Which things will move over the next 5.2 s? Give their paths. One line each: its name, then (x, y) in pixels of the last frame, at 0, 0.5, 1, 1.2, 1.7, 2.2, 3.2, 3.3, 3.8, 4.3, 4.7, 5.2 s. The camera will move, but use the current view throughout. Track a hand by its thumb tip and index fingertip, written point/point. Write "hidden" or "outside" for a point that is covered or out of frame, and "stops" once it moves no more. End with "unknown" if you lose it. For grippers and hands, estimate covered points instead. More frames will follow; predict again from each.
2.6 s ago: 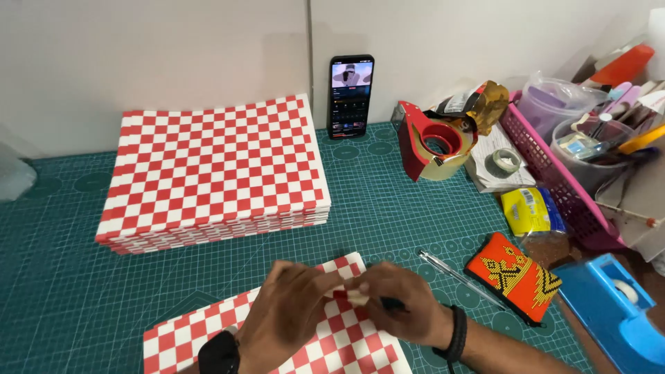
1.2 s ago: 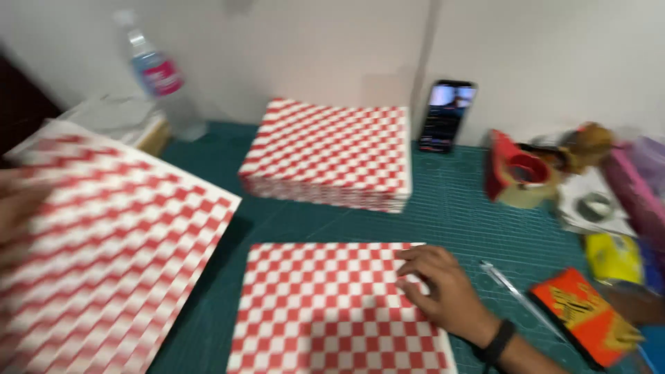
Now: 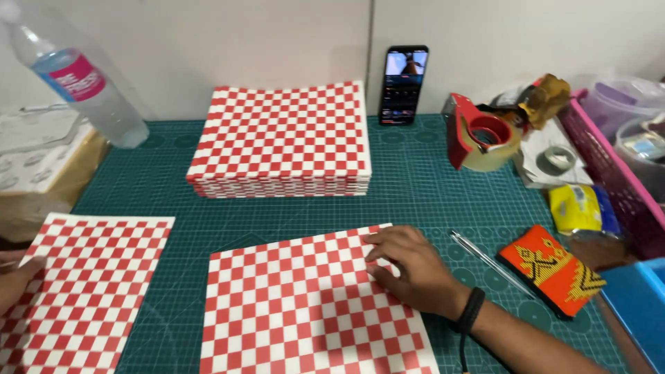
thin batch of red-and-white checkered sheets: (83, 296) (101, 286) (125, 272) (125, 272) (125, 272) (125, 272) (125, 272) (125, 272) (125, 272) (125, 272) (125, 272) hidden
thin stack of red-and-white checkered sheets: (312, 310) (312, 310) (312, 310) (312, 310) (310, 299) (307, 293) (307, 286) stops
right hand: (370, 269)/(369, 263) (371, 272)/(372, 262) (371, 271)/(372, 264) (370, 270)/(371, 264) (371, 266)/(370, 260) (393, 242)/(395, 227) (395, 243)/(401, 227) (394, 243)/(396, 232) (401, 237)/(404, 235) (392, 242)/(397, 232) (401, 232)/(402, 228) (398, 237)/(404, 230)

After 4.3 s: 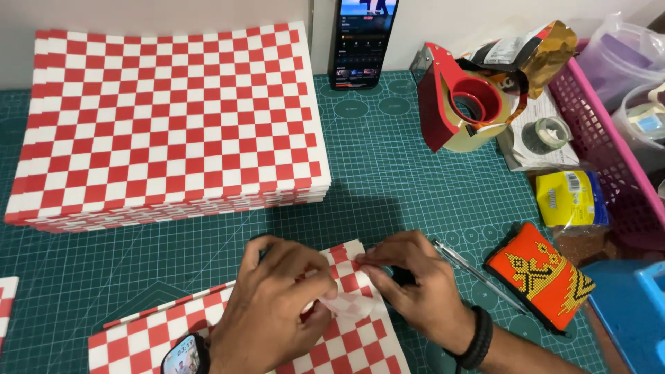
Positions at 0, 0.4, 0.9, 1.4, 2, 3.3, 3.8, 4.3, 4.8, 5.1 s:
thin stack of red-and-white checkered sheets: (251, 336) (252, 336) (249, 339) (250, 340) (250, 342) (251, 340) (250, 341) (252, 339) (278, 331) (288, 327)
left hand: (320, 300)/(326, 300) (319, 290)/(319, 298) (322, 303)/(330, 297) (314, 292)/(328, 292) (338, 294)/(334, 295) (322, 302)/(326, 297) (319, 305)/(329, 296) (315, 297)/(326, 297) (315, 300)/(323, 298) (308, 300)/(319, 300)
right hand: (365, 272)/(370, 256) (380, 271)/(380, 259) (376, 276)/(383, 265) (370, 289)/(361, 271) (364, 300)/(365, 287) (364, 269)/(371, 249) (363, 271)/(373, 254) (370, 272)/(370, 259) (367, 278)/(370, 258) (362, 265)/(360, 249)

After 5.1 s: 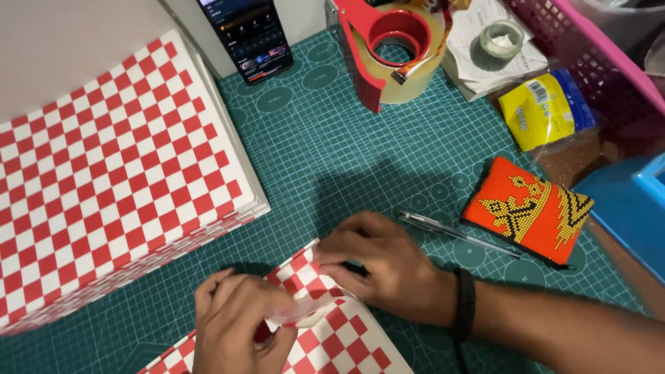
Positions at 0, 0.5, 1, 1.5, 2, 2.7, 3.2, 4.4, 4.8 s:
thin stack of red-and-white checkered sheets: (283, 341) (285, 338) (266, 341) (240, 356) (233, 363) (234, 363) (232, 364) (231, 372) (234, 371)
left hand: (280, 318)/(286, 317) (289, 312)/(285, 310) (289, 310)/(283, 309) (286, 309)/(293, 303) (290, 310)/(296, 307) (289, 309)/(295, 292) (288, 311)/(295, 305) stops
right hand: (322, 267)/(316, 251) (322, 262)/(319, 248) (329, 260)/(320, 245) (332, 267)/(332, 256) (331, 279)/(333, 268) (331, 263)/(326, 247) (338, 276)/(330, 284) (341, 272)/(337, 266) (335, 269)/(331, 270)

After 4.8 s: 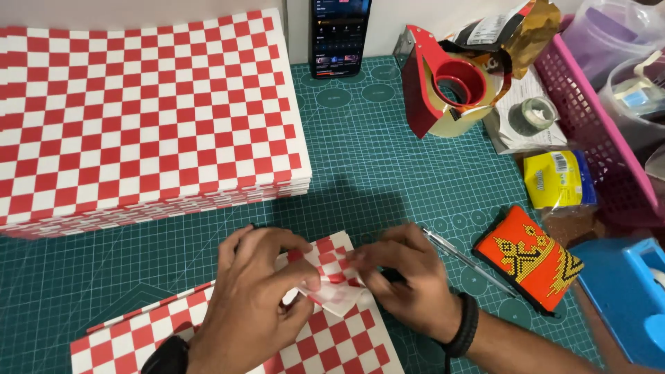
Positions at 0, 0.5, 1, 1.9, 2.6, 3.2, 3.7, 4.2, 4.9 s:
right hand: (361, 263)/(358, 261) (359, 263)/(352, 259) (352, 268)/(351, 259) (350, 259)/(355, 248) (358, 265)/(358, 254) (350, 280)/(365, 262) (347, 288)/(364, 266) (347, 278)/(371, 264) (348, 267)/(355, 252)

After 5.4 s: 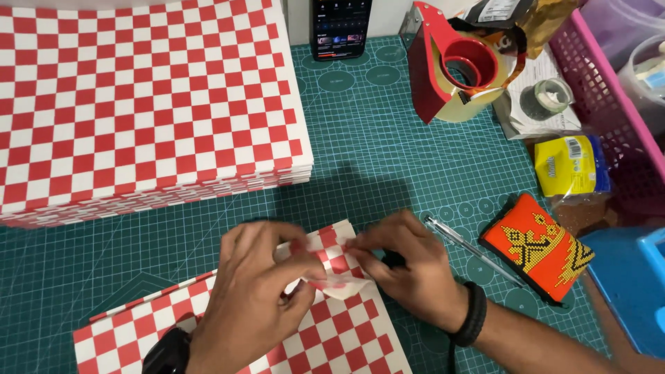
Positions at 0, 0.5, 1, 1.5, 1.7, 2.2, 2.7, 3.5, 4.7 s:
left hand: (311, 279)/(324, 276) (309, 278)/(323, 278) (306, 278)/(321, 276) (305, 276)/(319, 274) (318, 273)/(314, 267) (310, 276)/(321, 268) (315, 274)/(318, 267) (304, 278)/(317, 277) (303, 279)/(313, 271)
right hand: (352, 252)/(361, 243) (352, 255)/(356, 245) (357, 254)/(356, 247) (354, 251)/(357, 240) (366, 251)/(370, 238) (362, 250)/(373, 239) (362, 249)/(373, 238) (353, 257)/(360, 247) (354, 249)/(357, 229)

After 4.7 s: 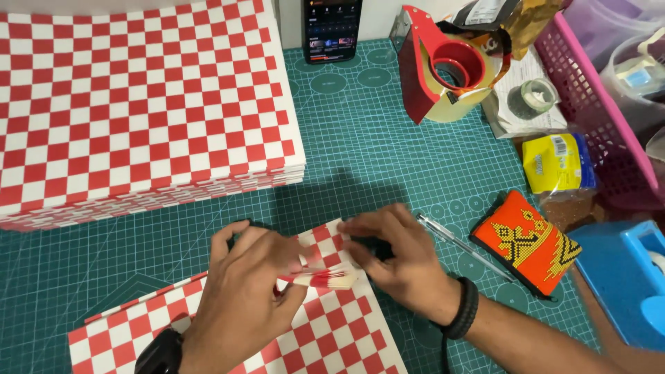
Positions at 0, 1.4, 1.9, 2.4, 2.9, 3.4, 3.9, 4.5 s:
left hand: (296, 277)/(306, 268) (300, 273)/(306, 271) (306, 271)/(317, 269) (304, 274)/(322, 272) (294, 276)/(303, 254) (298, 272)/(312, 269) stops
right hand: (346, 246)/(349, 226) (370, 267)/(366, 260) (348, 248)/(351, 235) (349, 247)/(349, 230) (350, 247)/(349, 226) (363, 253)/(367, 250) (352, 258)/(352, 255) (351, 262)/(361, 248)

